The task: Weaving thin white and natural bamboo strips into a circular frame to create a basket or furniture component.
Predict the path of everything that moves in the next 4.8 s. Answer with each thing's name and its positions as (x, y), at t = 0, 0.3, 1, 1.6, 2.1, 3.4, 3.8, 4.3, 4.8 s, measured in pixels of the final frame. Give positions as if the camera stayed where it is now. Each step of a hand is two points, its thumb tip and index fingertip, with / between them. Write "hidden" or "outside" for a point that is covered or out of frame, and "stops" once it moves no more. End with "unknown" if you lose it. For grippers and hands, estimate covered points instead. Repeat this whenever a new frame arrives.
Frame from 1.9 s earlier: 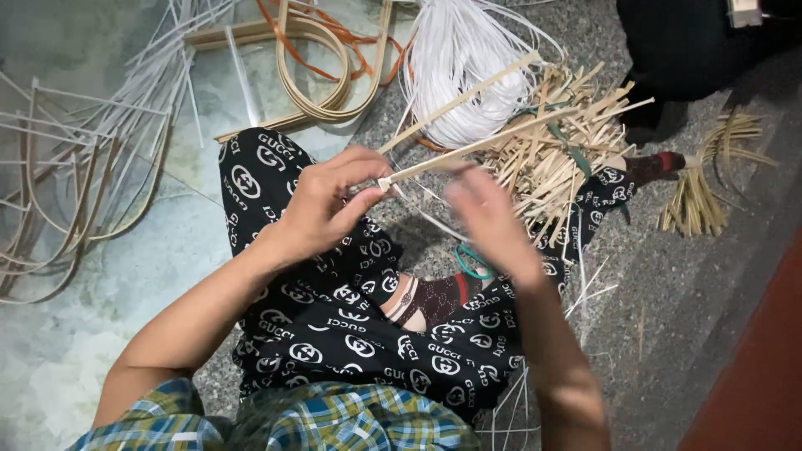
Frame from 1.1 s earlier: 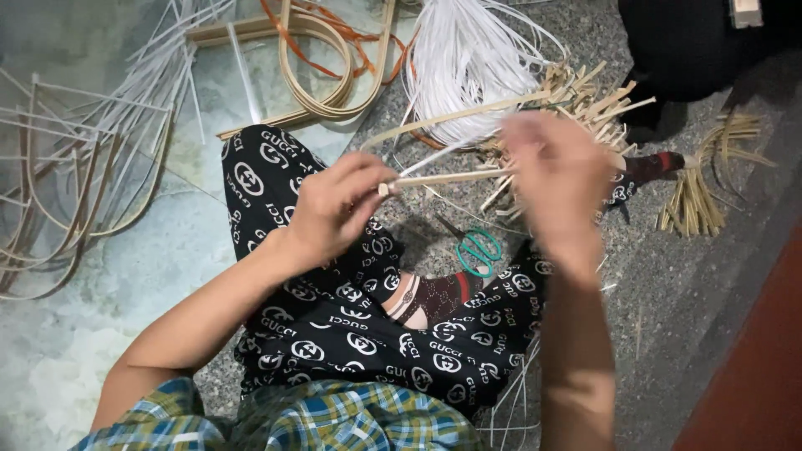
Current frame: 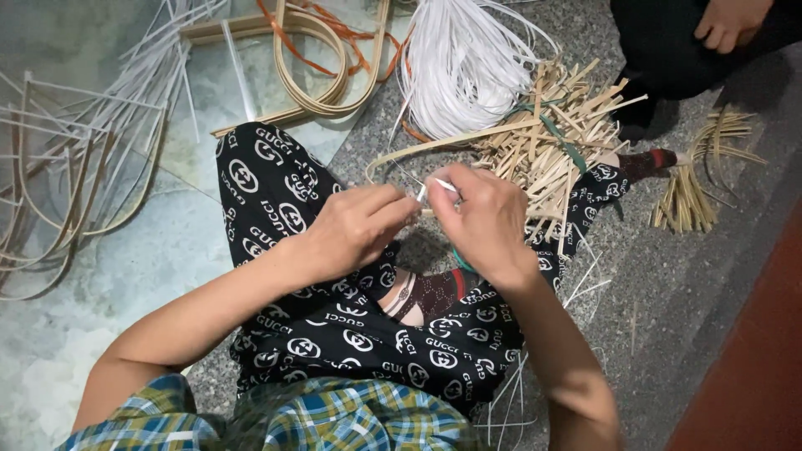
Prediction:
long bent bamboo strip: (373, 165) (388, 171) (369, 132) (418, 159) (353, 64) (421, 123) (433, 122) (401, 106) (380, 120)
thin white strip: (432, 187) (501, 185) (459, 226) (504, 252) (523, 263) (474, 241) (479, 222) (465, 215) (423, 247)
left hand: (401, 222)/(415, 201) (376, 204)/(382, 190) (420, 216)/(441, 194) (429, 280)/(452, 264) (434, 208)/(448, 195) (447, 227)/(478, 214) (436, 245)/(463, 237) (425, 224)/(446, 217) (406, 197)/(447, 173)
right hand: (439, 177)/(442, 176) (620, 169)/(623, 166) (476, 249)/(453, 247) (605, 184)/(589, 181) (574, 334)/(553, 315) (466, 299)/(458, 315) (510, 243)/(496, 244) (463, 248)/(463, 263) (422, 283)/(419, 312)

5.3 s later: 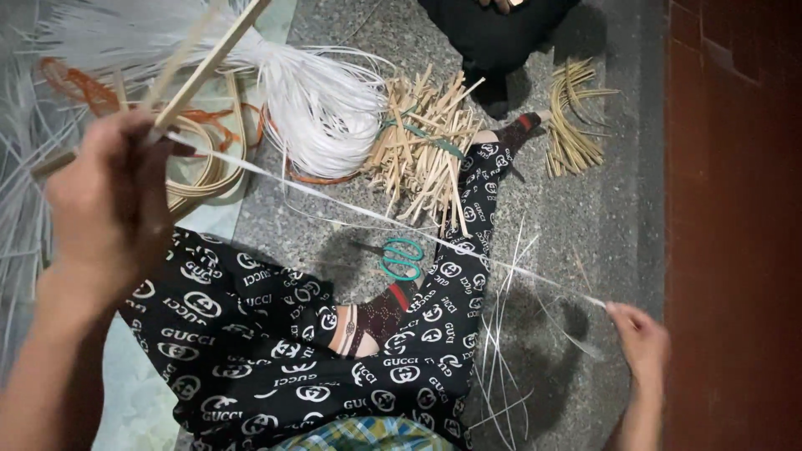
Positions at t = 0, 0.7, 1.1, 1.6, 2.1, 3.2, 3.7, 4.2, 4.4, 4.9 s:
long bent bamboo strip: (188, 88) (203, 120) (264, 179) (286, 188) (259, 181) (150, 156) (161, 138) (189, 143) (247, 165) (222, 166)
thin white strip: (382, 219) (373, 231) (367, 228) (382, 240) (376, 237) (362, 263) (377, 249) (379, 237) (401, 255) (389, 244)
left hand: (177, 151)/(174, 128) (339, 213)/(349, 188) (328, 254)/(341, 231) (345, 260)/(356, 235) (340, 257)/(342, 237) (322, 238)/(328, 211) (333, 241)/(340, 220) (344, 244)/(345, 227) (364, 267)/(357, 248) (343, 265)/(342, 246)
right hand: (605, 307)/(606, 303) (397, 263)/(382, 258) (401, 223)/(399, 235) (413, 227)/(403, 230) (404, 217)/(398, 224) (391, 329)/(394, 347) (416, 313)/(408, 323) (470, 261)/(458, 274) (426, 200)/(415, 200) (420, 197)/(411, 203)

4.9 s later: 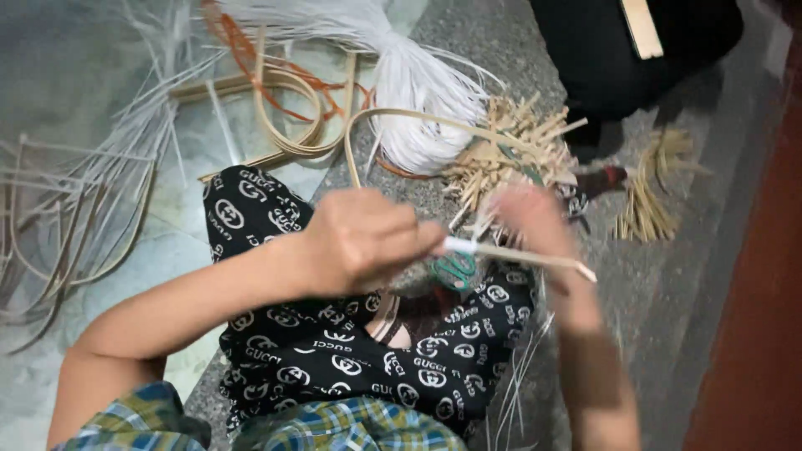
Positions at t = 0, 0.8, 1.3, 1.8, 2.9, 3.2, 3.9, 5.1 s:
long bent bamboo strip: (353, 119) (335, 152) (332, 162) (337, 181) (327, 160) (325, 185) (325, 176) (317, 187)
thin white strip: (466, 243) (466, 166) (415, 207) (409, 207) (426, 194) (398, 251) (422, 217) (414, 250)
left hand: (428, 248)/(436, 229) (404, 224)/(404, 209) (390, 209)/(400, 196) (402, 228)/(399, 213) (390, 231)/(392, 219) (376, 226)/(391, 211) (391, 241)/(395, 227) (383, 232)/(390, 218)
right hand: (503, 207)/(491, 210) (548, 112)/(529, 121) (419, 216)/(409, 194) (412, 192)/(403, 190) (457, 166)/(445, 177) (409, 292)/(401, 297) (440, 214)/(433, 218) (472, 312)/(462, 320)

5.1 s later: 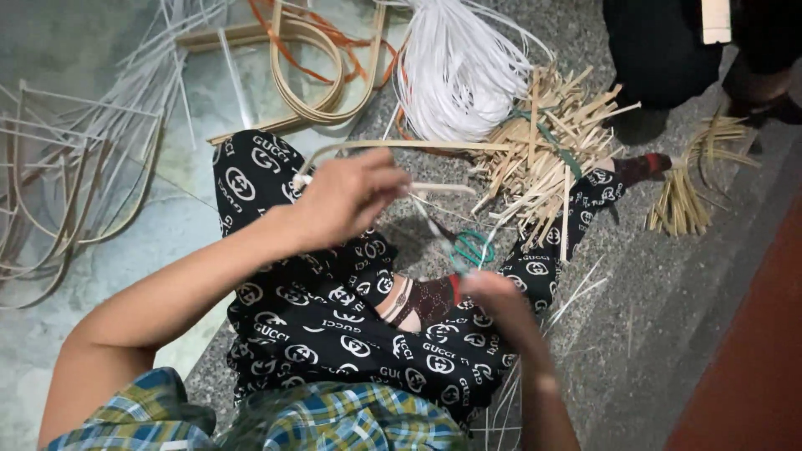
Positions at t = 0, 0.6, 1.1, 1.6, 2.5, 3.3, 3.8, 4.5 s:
long bent bamboo strip: (326, 149) (344, 148) (344, 146) (351, 138) (338, 127) (345, 124) (351, 129) (339, 121)
thin white strip: (429, 219) (439, 218) (429, 212) (443, 208) (451, 194) (431, 247) (430, 251) (460, 207)
left hand: (398, 202)/(407, 187) (423, 215)/(430, 202) (414, 230)/(419, 216) (421, 236)/(423, 219) (415, 234)/(419, 218) (399, 231)/(427, 209) (414, 228)/(425, 216) (412, 238)/(425, 222)
right hand: (483, 283)/(472, 291) (464, 252)/(468, 222) (433, 216)/(419, 214) (462, 201)/(454, 209) (484, 167)/(474, 183) (436, 300)/(429, 312) (432, 317)/(428, 330) (500, 169)/(497, 189)

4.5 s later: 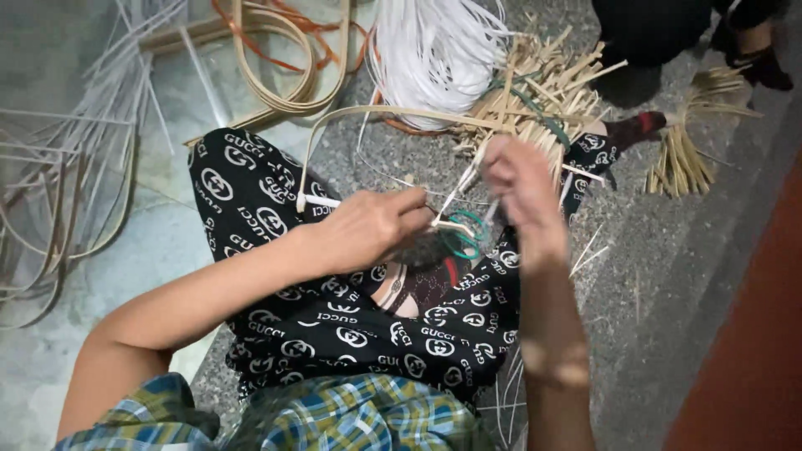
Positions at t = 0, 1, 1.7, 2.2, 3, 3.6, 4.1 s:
long bent bamboo strip: (326, 118) (337, 130) (332, 134) (314, 112) (320, 109) (333, 148) (336, 123)
thin white strip: (451, 198) (434, 214) (435, 245) (427, 240) (426, 214) (443, 215) (446, 219)
left hand: (405, 231)/(417, 214) (411, 226)/(421, 208) (403, 234)/(425, 214) (393, 236)/(415, 214) (406, 231)/(421, 209) (428, 217)/(439, 202) (426, 241)/(426, 229)
right hand: (489, 158)/(488, 178) (446, 222)/(436, 219) (444, 285)/(442, 293) (439, 274)/(429, 286) (439, 218)/(440, 227) (440, 236)/(426, 231) (468, 203)/(459, 213)

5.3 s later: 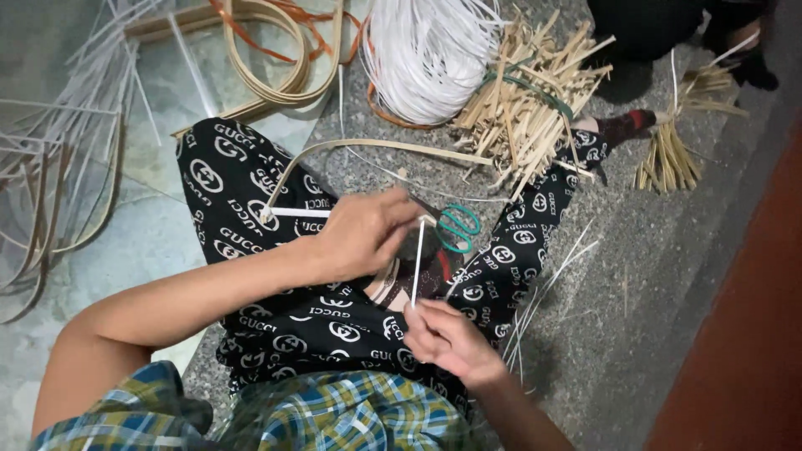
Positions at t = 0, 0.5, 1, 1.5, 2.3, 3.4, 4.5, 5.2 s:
long bent bamboo strip: (320, 145) (352, 179) (334, 193) (346, 176) (370, 161) (217, 250) (233, 253) (223, 257)
thin white strip: (419, 257) (441, 269) (441, 267) (437, 268) (449, 271) (429, 303) (418, 300) (419, 298)
short bamboo stick: hidden hidden hidden hidden hidden (429, 229) (428, 274) (429, 281)
left hand: (407, 227)/(420, 212) (428, 224)/(434, 230) (439, 246)/(446, 241) (453, 178)/(462, 148) (449, 126)/(464, 94) (411, 232)/(420, 223) (416, 276)/(431, 274) (399, 290)/(427, 277)
right hand: (419, 299)/(414, 309) (449, 233)/(447, 223) (464, 234)/(459, 226) (470, 237)/(469, 233) (489, 245)/(485, 240) (451, 263)/(447, 258) (438, 244)/(436, 237) (437, 244)/(437, 244)

